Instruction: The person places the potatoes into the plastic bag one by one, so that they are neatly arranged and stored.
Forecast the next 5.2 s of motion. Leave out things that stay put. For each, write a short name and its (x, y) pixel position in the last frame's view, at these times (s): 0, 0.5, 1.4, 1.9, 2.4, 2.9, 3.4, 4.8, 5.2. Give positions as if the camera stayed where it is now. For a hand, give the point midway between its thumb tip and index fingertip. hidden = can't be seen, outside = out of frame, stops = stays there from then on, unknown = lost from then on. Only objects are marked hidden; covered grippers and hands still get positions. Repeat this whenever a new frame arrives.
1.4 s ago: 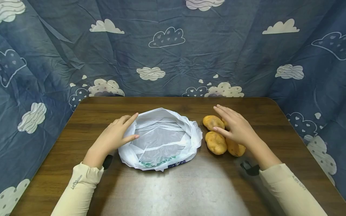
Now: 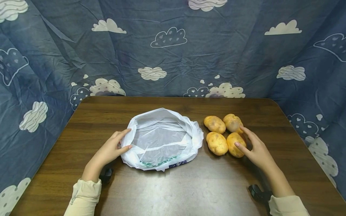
yellow potato: (236, 145) (238, 145) (239, 142) (236, 138) (226, 128) (210, 121) (189, 119) (150, 128) (149, 129)
right hand: (241, 135) (242, 139) (243, 138) (240, 134) (230, 125) (215, 119) (192, 117) (153, 127) (151, 127)

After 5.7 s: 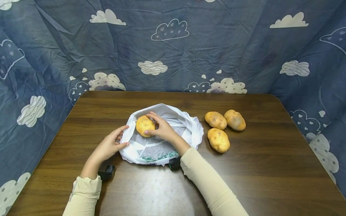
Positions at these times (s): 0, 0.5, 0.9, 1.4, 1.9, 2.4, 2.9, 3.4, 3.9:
right hand: (151, 123) (157, 120) (162, 121) (174, 121) (189, 121) (204, 124) (218, 129) (226, 133) (225, 136)

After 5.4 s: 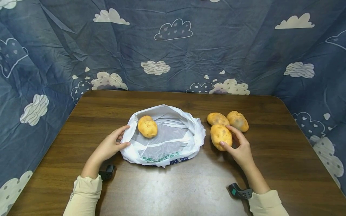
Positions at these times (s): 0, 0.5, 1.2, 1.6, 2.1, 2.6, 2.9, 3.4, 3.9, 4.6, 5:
yellow potato: (221, 137) (216, 132) (201, 127) (188, 122) (173, 119) (167, 120) (167, 122) stops
right hand: (229, 135) (224, 130) (209, 124) (195, 119) (179, 115) (173, 116) (172, 118) (171, 119) (173, 118) (177, 116) (185, 114)

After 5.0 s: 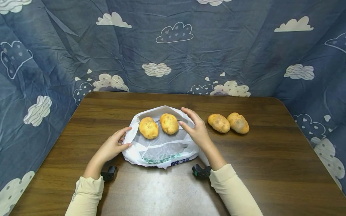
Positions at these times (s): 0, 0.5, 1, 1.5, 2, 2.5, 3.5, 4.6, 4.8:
yellow potato with a gray patch: (238, 123) (238, 123) (238, 123) (238, 123) (238, 123) (238, 123) (240, 121) (226, 114) (219, 114)
right hand: (186, 115) (199, 115) (212, 115) (229, 112) (244, 114) (246, 119) (247, 119) (233, 114) (226, 114)

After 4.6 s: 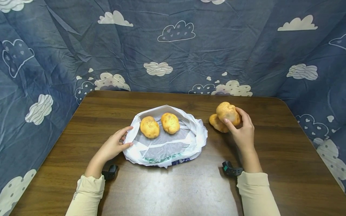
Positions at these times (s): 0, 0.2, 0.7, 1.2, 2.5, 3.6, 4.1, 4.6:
yellow potato with a gray patch: (228, 114) (220, 114) (202, 119) (185, 128) (159, 143) (154, 148) stops
right hand: (234, 114) (227, 114) (208, 119) (190, 128) (165, 142) (160, 144) (172, 132) (191, 122)

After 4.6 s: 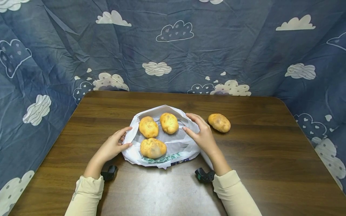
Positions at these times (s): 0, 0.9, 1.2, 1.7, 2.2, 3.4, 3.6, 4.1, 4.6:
yellow potato: (219, 123) (219, 123) (219, 123) (219, 123) (219, 122) (216, 118) (211, 117) (199, 119) (184, 128)
right hand: (190, 122) (223, 113) (227, 115) (227, 118) (224, 120) (221, 116) (217, 116) (204, 119) (190, 127)

